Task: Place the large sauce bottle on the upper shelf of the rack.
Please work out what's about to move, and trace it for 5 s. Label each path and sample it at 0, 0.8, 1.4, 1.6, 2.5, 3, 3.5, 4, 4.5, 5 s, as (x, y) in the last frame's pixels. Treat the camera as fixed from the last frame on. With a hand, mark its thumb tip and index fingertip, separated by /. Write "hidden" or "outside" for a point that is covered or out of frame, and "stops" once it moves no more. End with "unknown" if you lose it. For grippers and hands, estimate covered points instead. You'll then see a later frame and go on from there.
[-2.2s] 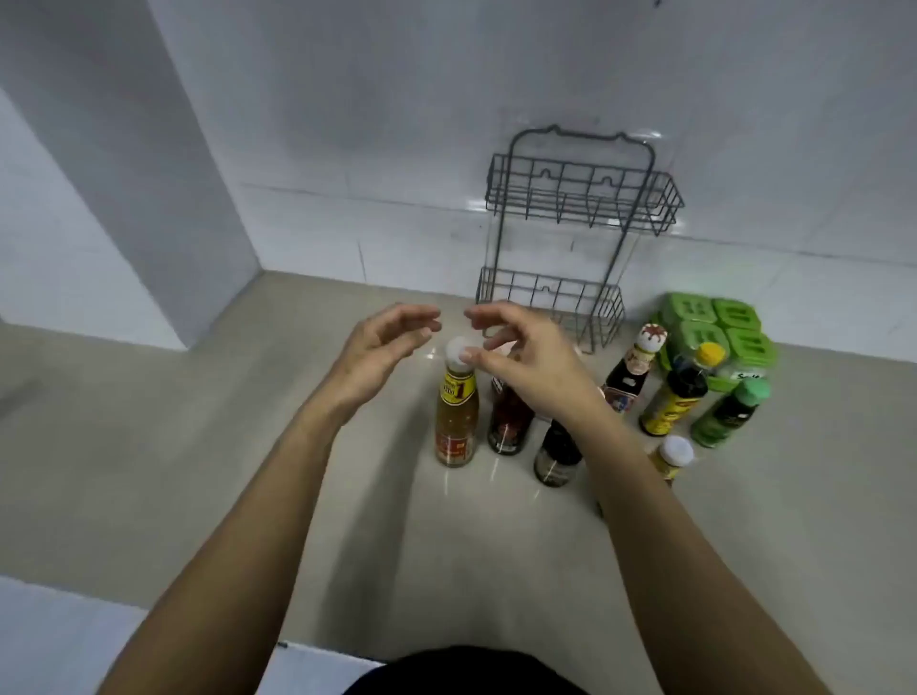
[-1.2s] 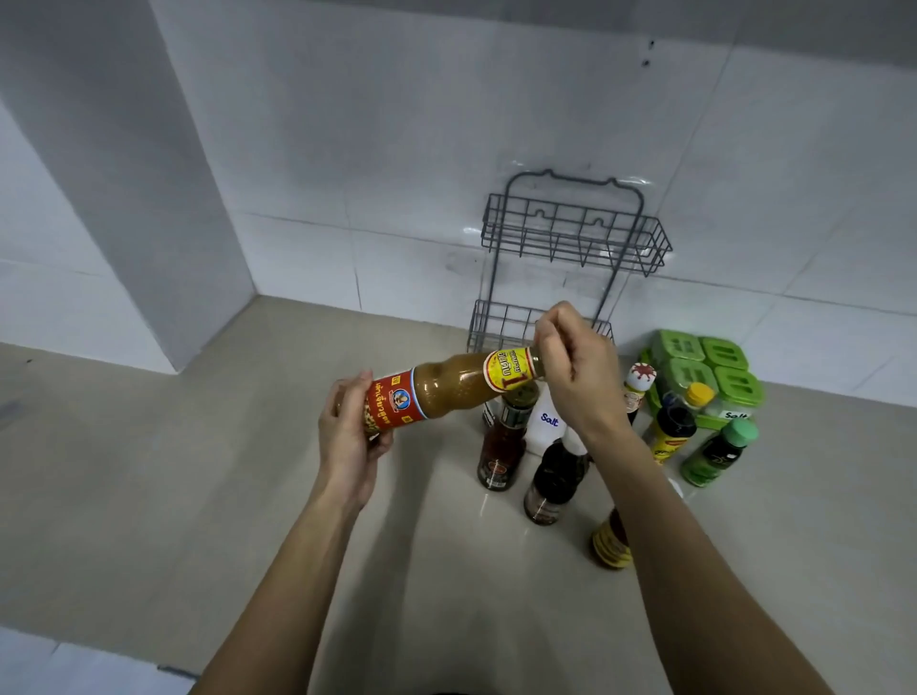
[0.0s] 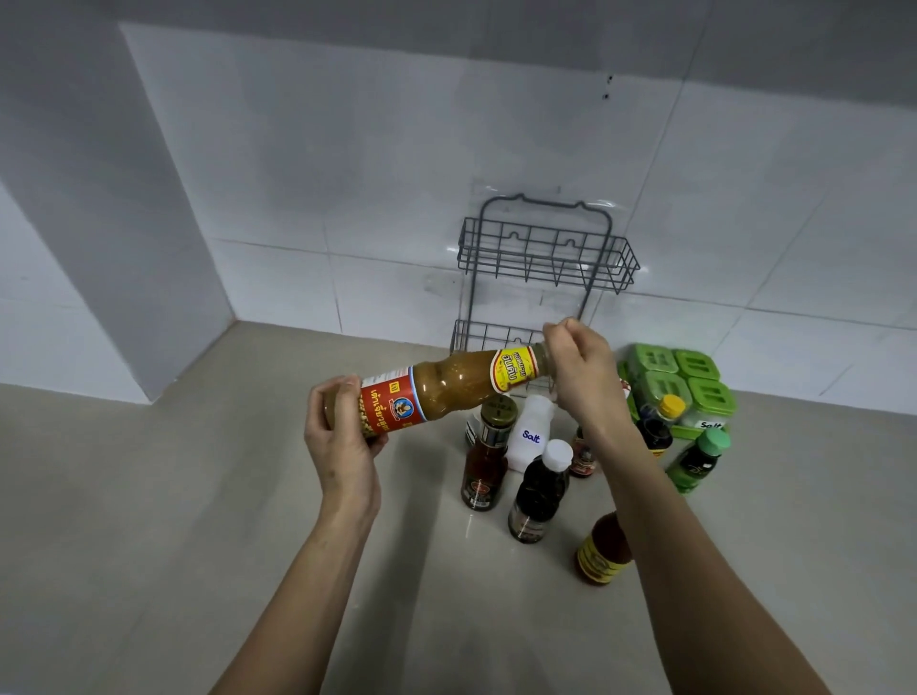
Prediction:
tall brown sauce bottle with red label: (447, 385) (492, 310) (531, 165) (508, 178) (488, 188) stops
Roza ketchup bottle with gold cap: (487, 457) (487, 457) (487, 457) (487, 457) (487, 457) (487, 457) (488, 455) (486, 439) (475, 391) (484, 384)
left hand: (356, 381)/(354, 380) (411, 314)/(415, 316) (471, 303)/(468, 242) (467, 304)/(467, 240) (464, 317)/(465, 246) (467, 363)/(447, 308) (472, 464)/(474, 466) (438, 451)/(454, 462) (409, 370)/(411, 384) (408, 368)/(423, 384)
right hand: (548, 322)/(545, 355) (511, 298)/(514, 296) (522, 164)/(548, 146) (496, 170)/(522, 156) (472, 180)/(500, 166) (502, 301)/(500, 283) (484, 433)/(483, 388) (502, 391)/(506, 364) (568, 347)/(566, 368) (575, 343)/(567, 352)

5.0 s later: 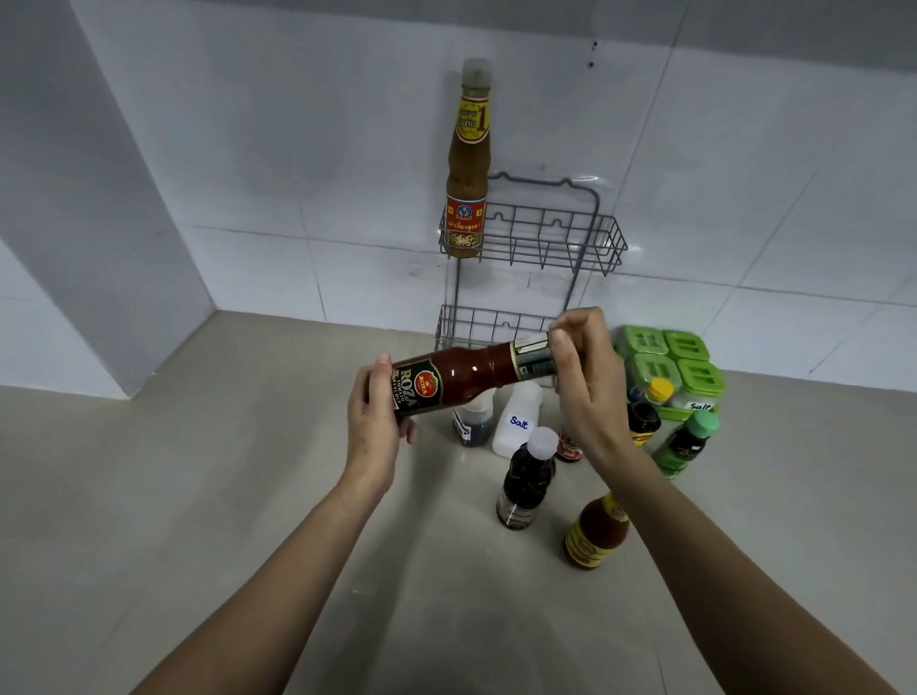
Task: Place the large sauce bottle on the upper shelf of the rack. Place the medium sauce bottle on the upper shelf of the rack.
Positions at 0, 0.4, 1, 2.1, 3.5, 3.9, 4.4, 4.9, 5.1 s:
Roza ketchup bottle with gold cap: (466, 373) (463, 368) (462, 360) (542, 167) (510, 180) stops
dark plastic sauce bottle with white cap: (526, 480) (526, 480) (526, 480) (526, 480) (526, 480) (526, 480) (528, 476) (512, 420) (488, 400)
left hand: (386, 358)/(402, 374) (383, 347)/(386, 352) (378, 345)/(391, 356) (461, 270)/(445, 219) (460, 292)/(445, 225) (478, 344)/(471, 305) (501, 481)/(515, 459) (447, 421)/(468, 438) (418, 389)/(449, 415)
right hand: (557, 329)/(549, 339) (559, 318)/(545, 358) (563, 300)/(548, 340) (551, 153)/(584, 128) (507, 168)/(525, 154) (539, 351)/(522, 326) (524, 450)/(536, 431) (571, 368)/(569, 386) (569, 370)/(556, 349)

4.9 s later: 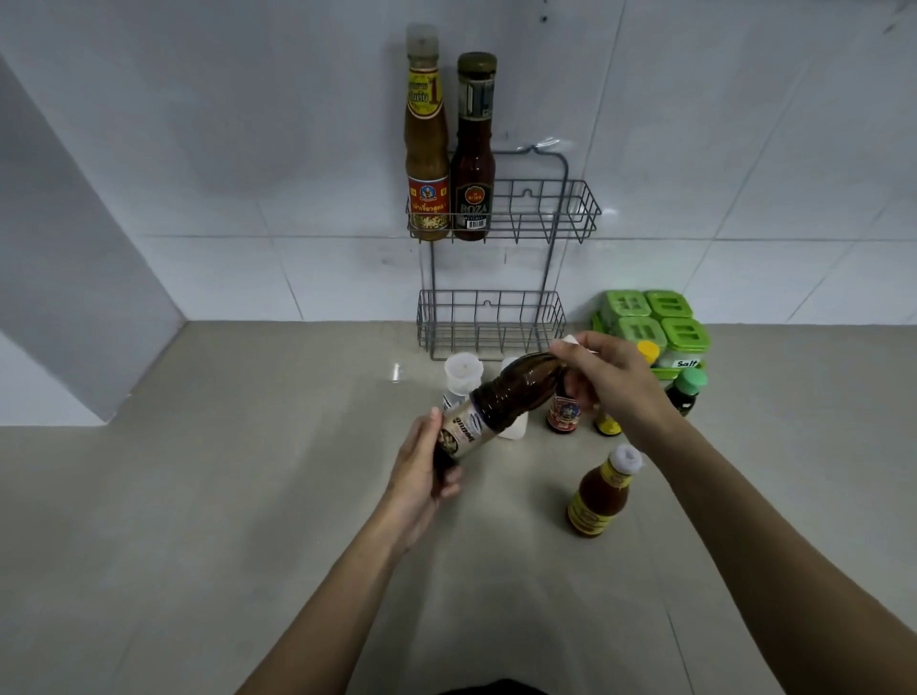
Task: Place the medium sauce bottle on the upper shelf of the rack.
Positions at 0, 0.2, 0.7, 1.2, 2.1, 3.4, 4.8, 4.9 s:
dark plastic sauce bottle with white cap: (502, 400) (475, 383) (466, 378) (464, 375) (473, 332) (518, 162) stops
left hand: (435, 410)/(459, 423) (402, 380)/(436, 403) (385, 375)/(415, 389) (382, 369)/(407, 385) (391, 343)/(415, 353) (430, 273)/(407, 206) (626, 502)/(613, 453) (628, 500)/(619, 456)
right hand: (555, 341)/(554, 359) (552, 344)/(537, 324) (541, 327)/(544, 353) (544, 346)/(531, 328) (496, 322)/(492, 318) (514, 149)/(530, 125) (624, 503)/(613, 470) (615, 513)/(606, 476)

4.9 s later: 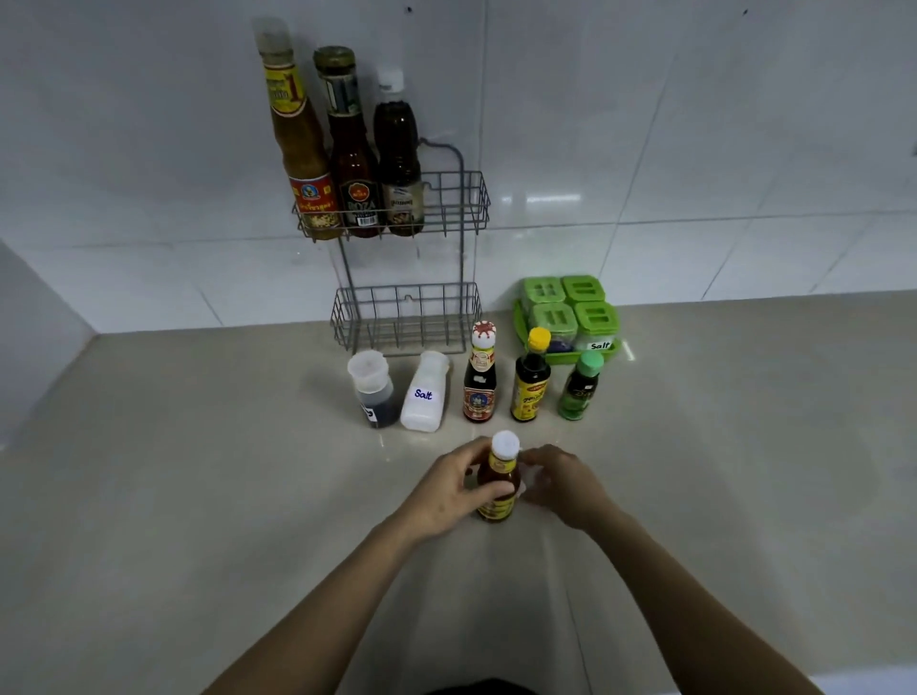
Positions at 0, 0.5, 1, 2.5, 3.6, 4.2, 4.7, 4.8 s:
chili sauce bottle with yellow label and white cap: (499, 479) (492, 477) (463, 481) (451, 476) (455, 455) (466, 173) (445, 149) (445, 154)
left hand: (514, 486)/(511, 444) (506, 466)/(503, 441) (490, 438)/(498, 445) (482, 431)/(490, 443) (483, 419)/(486, 409) (401, 278)/(358, 215) (383, 283)/(338, 211) (382, 284)/(338, 211)
right hand: (521, 498)/(515, 463) (518, 477)/(521, 473) (518, 412)/(504, 399) (507, 405)/(489, 395) (478, 402)/(481, 395) (480, 132)/(489, 104) (444, 99)/(451, 80) (442, 102)/(449, 89)

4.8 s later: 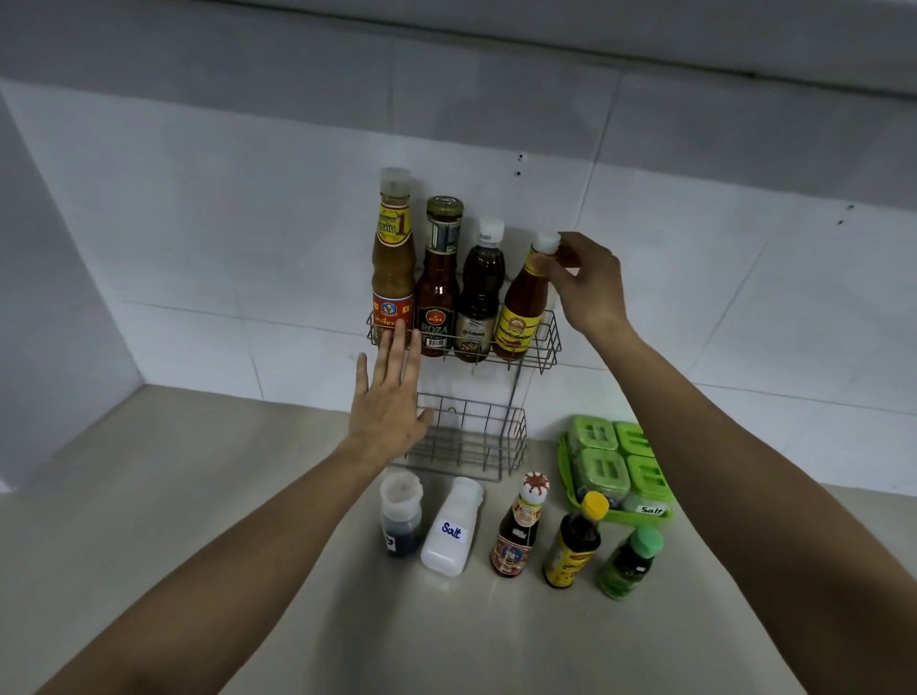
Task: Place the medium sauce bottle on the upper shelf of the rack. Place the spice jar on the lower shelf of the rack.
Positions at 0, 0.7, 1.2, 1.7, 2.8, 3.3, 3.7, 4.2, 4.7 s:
clear seasoning jar with dark contents: (401, 514) (401, 514) (401, 514) (389, 508) (378, 387) (398, 413) (400, 417) (396, 415) (394, 412)
white bottle labeled Salt: (453, 527) (453, 527) (453, 527) (448, 525) (441, 399) (432, 417) stops
left hand: (436, 406)/(411, 330) (419, 403)/(411, 332) (395, 545)/(408, 471) (398, 489)/(391, 470) (386, 386)/(368, 357) (403, 407)/(395, 379) (402, 413)/(395, 384) (397, 419)/(390, 376) (419, 450)/(410, 405)
right hand: (536, 258)/(543, 245) (527, 267)/(541, 253) (450, 456)/(457, 463) (445, 514)/(455, 515) (431, 418)/(460, 391) (420, 436)/(446, 403) (422, 442)/(446, 408) (420, 441)/(446, 413) (465, 531)/(461, 527)

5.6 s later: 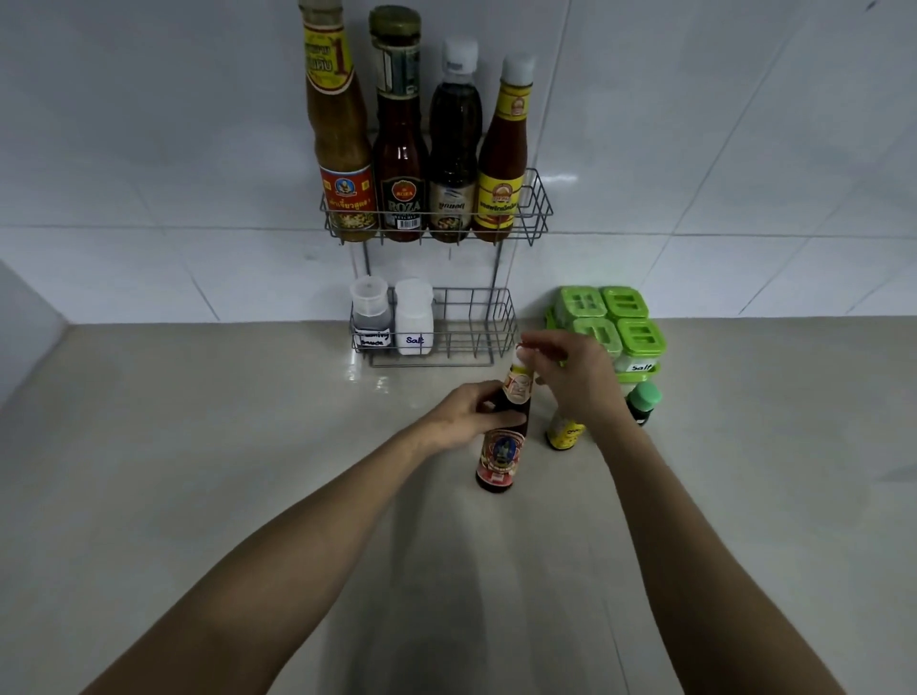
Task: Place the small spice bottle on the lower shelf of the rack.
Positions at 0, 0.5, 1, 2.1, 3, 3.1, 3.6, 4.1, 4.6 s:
small dark sauce bottle with red-and-white cap: (507, 424) (477, 430) (469, 364) (449, 301) stops
small Maggi bottle with yellow cap: (572, 423) (572, 423) (572, 423) (572, 423) (572, 423) (572, 423) (579, 399) (553, 412) (519, 370)
left hand: (521, 418)/(521, 400) (490, 405)/(493, 409) (478, 366)/(478, 346) (410, 437)/(398, 400) (487, 406)/(481, 384) (529, 399)/(520, 372) (592, 367)/(587, 357) (556, 339)/(549, 347) (448, 376)/(443, 380)
right hand: (523, 350)/(523, 338) (490, 333)/(489, 337) (476, 315)/(478, 304) (448, 268)/(457, 264) (531, 438)/(531, 441) (560, 454)/(563, 456) (567, 439)/(575, 409) (556, 412)/(542, 411) (521, 375)/(516, 370)

